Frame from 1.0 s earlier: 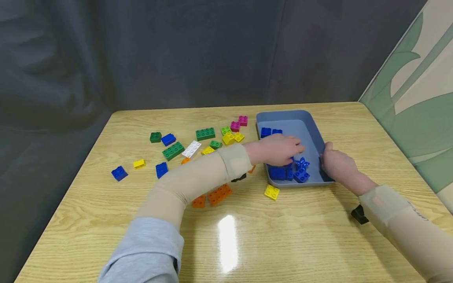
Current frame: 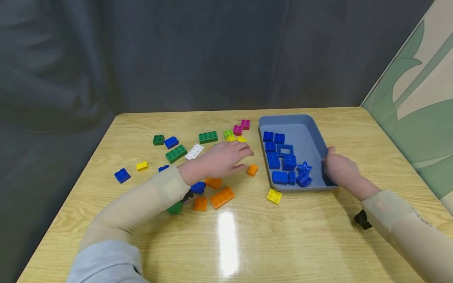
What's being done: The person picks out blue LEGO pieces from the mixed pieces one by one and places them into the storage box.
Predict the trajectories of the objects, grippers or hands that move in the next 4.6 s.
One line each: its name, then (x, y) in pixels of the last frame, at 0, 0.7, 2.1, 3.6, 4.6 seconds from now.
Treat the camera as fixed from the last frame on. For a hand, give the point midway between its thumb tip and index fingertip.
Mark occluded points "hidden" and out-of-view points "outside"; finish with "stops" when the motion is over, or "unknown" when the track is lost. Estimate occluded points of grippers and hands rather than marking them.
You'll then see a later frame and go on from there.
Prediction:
blue LEGO brick: (198, 188) (198, 188) (196, 187) (209, 178) hidden
left hand: (255, 161) (221, 154) (204, 189) (215, 179) unknown

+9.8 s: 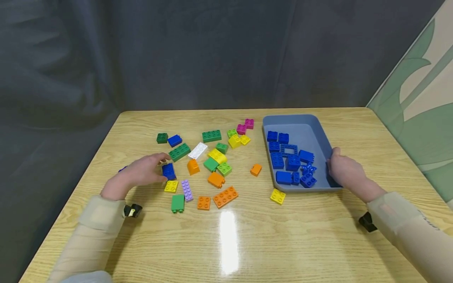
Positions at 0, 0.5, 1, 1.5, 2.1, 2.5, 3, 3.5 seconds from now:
tall blue LEGO brick: (168, 171) (169, 171) (169, 171) (168, 170) (181, 155) (200, 151) (226, 148) hidden
left hand: (174, 170) (174, 173) (175, 172) (174, 171) (187, 157) (205, 152) (232, 149) unknown

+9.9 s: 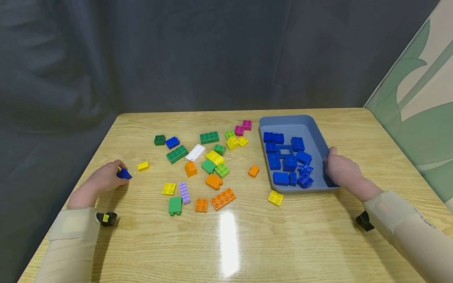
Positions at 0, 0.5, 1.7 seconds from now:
small blue LEGO brick: (124, 174) (129, 163) hidden
left hand: (131, 176) (137, 165) unknown

